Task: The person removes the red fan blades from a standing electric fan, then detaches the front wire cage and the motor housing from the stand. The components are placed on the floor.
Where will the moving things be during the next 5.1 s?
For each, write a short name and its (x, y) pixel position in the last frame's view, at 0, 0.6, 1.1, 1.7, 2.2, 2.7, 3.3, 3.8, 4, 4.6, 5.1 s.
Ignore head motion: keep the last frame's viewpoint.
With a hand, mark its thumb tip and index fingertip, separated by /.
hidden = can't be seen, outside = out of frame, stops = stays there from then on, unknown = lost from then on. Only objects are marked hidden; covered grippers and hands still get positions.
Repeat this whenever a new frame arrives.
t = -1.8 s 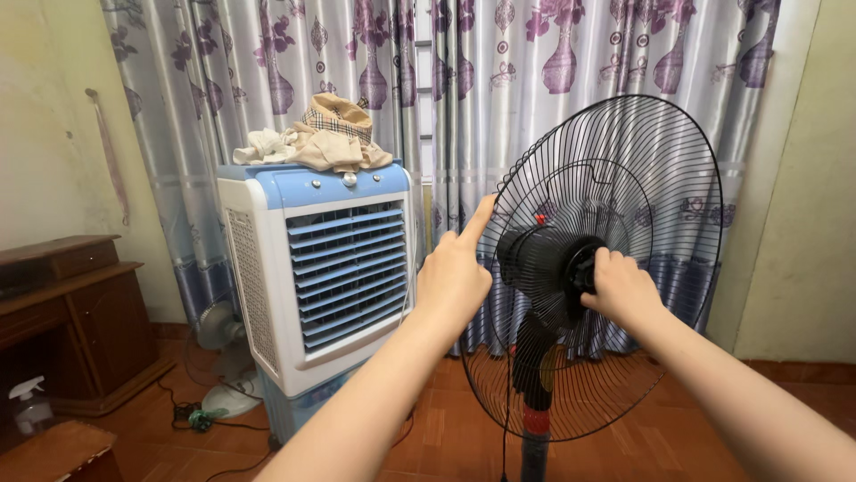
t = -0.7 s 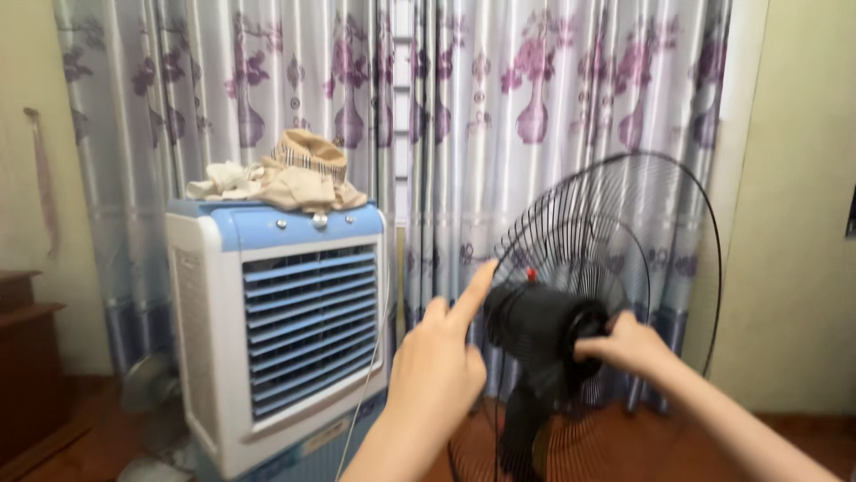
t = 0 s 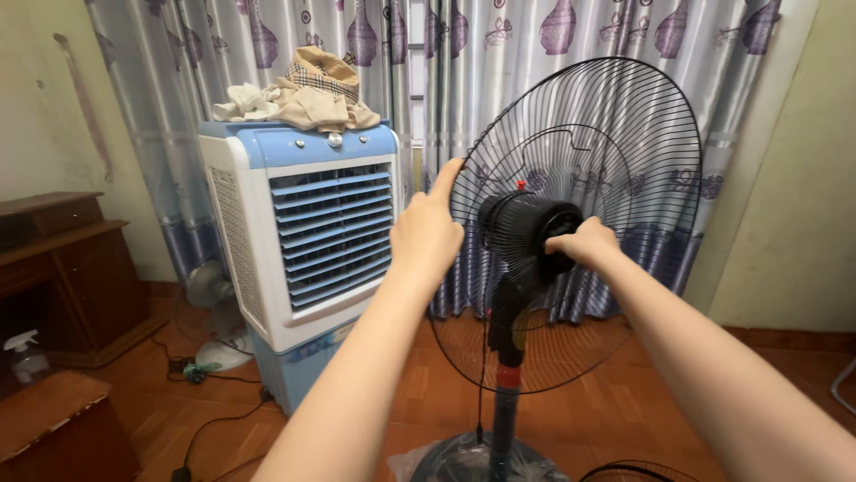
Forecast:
left hand: (442, 222)/(454, 157) (431, 218)/(447, 163) (427, 220)/(441, 170) (427, 223)/(437, 175) (425, 223)/(434, 173) (426, 224)/(434, 175) (428, 224)/(437, 176) stops
right hand: (549, 249)/(590, 235) (550, 247)/(581, 246) (543, 252)/(572, 258) (549, 250)/(575, 255) (545, 255)/(576, 244) (541, 261)/(570, 232) (561, 257)/(559, 230) (547, 238)/(572, 252) (548, 245)/(582, 239) (546, 253)/(579, 232) (545, 256)/(576, 228)

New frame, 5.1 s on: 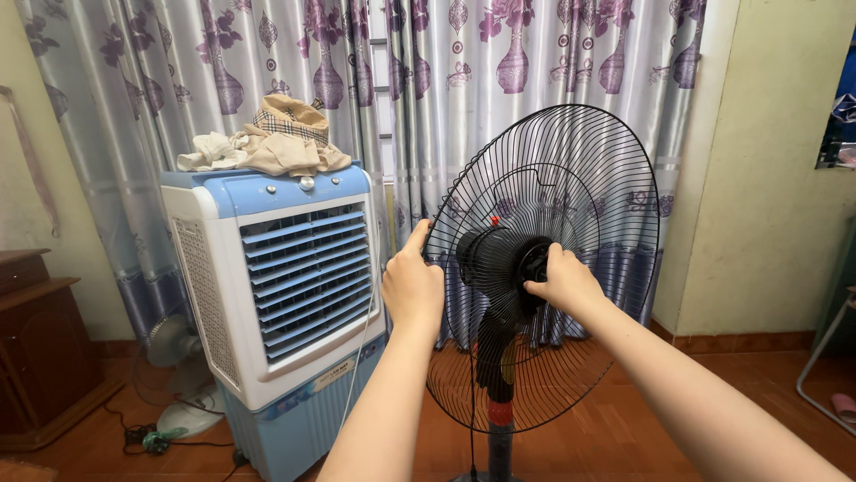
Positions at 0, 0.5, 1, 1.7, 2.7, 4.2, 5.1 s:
right hand: (528, 287)/(554, 259) (529, 291)/(552, 258) (533, 292)/(553, 257) (534, 293)/(551, 256) (533, 294)/(550, 257) (531, 269)/(560, 270) (546, 281)/(540, 263)

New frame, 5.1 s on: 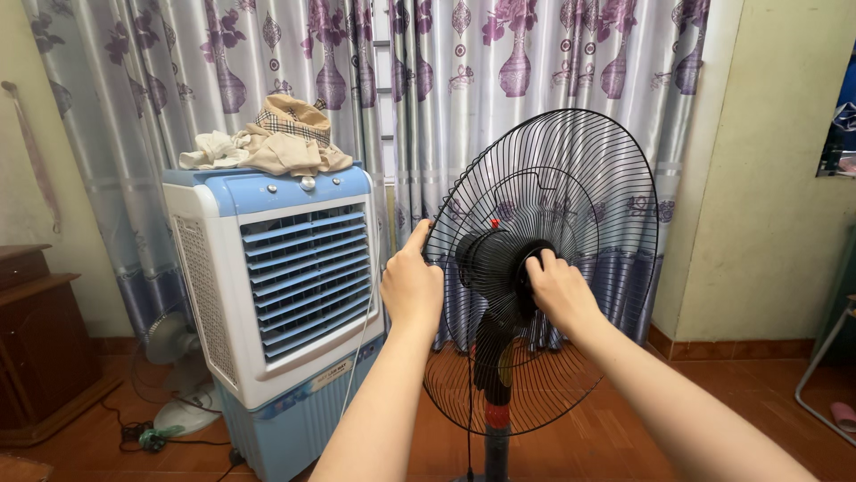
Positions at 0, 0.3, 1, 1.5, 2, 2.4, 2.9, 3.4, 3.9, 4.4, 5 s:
right hand: (543, 284)/(538, 266) (527, 294)/(539, 264) (529, 275)/(560, 271) (527, 289)/(553, 260) (535, 298)/(543, 261) (552, 283)/(536, 262) (534, 272)/(564, 275) (529, 286)/(553, 260) (537, 297)/(542, 261) (538, 299)/(541, 264) (533, 270)/(560, 275)

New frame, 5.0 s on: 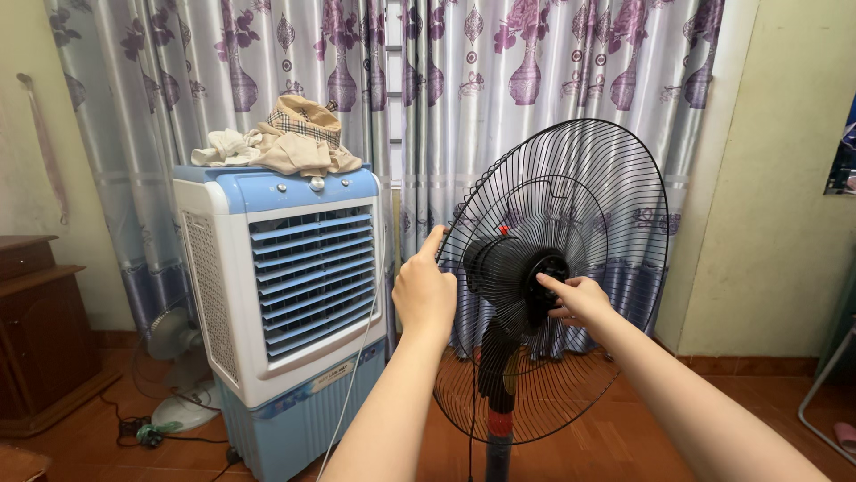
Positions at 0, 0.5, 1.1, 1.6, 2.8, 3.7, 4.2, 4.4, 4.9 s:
right hand: (542, 279)/(569, 285) (539, 281)/(570, 281) (544, 304)/(555, 271) (535, 296)/(555, 268) (538, 295)/(561, 266) (541, 299)/(539, 268) (552, 296)/(538, 276) (534, 274)/(562, 248) (546, 275)/(560, 286)

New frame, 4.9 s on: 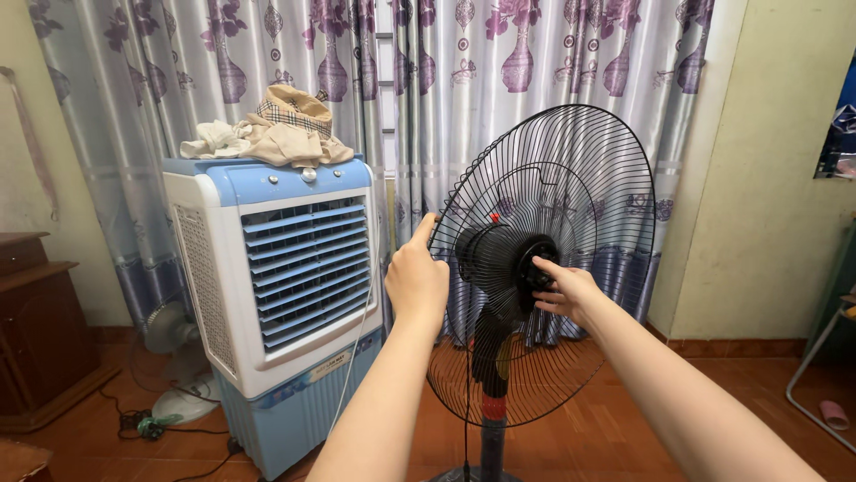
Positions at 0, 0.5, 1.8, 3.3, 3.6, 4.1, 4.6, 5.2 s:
right hand: (535, 261)/(550, 273) (531, 273)/(558, 261) (548, 281)/(536, 263) (532, 286)/(559, 267) (535, 291)/(557, 267) (543, 295)/(551, 265) (560, 283)/(544, 263) (547, 277)/(538, 269)

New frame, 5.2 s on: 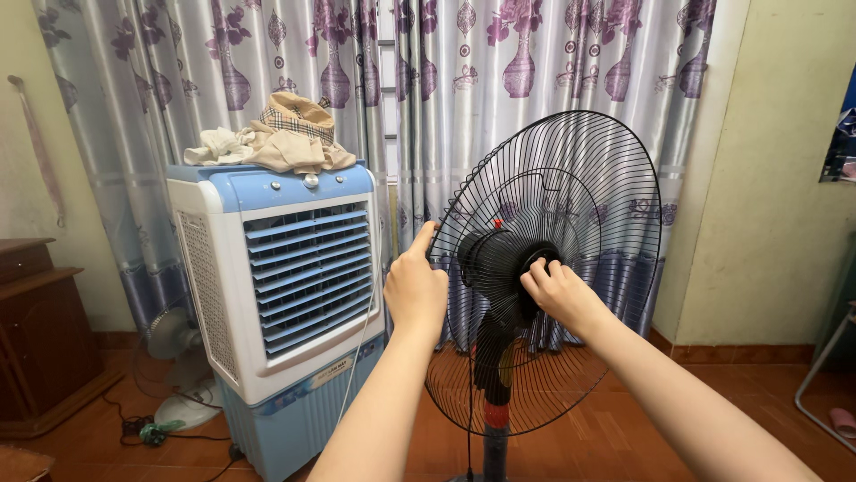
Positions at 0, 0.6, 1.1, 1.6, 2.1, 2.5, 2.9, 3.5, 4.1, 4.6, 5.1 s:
right hand: (549, 281)/(540, 273) (547, 293)/(536, 271) (535, 273)/(540, 263) (533, 281)/(561, 268) (533, 280)/(562, 268) (533, 281)/(562, 269) (533, 286)/(560, 267) (534, 295)/(556, 264) (537, 297)/(549, 262) (545, 299)/(547, 262) (555, 286)/(540, 264)

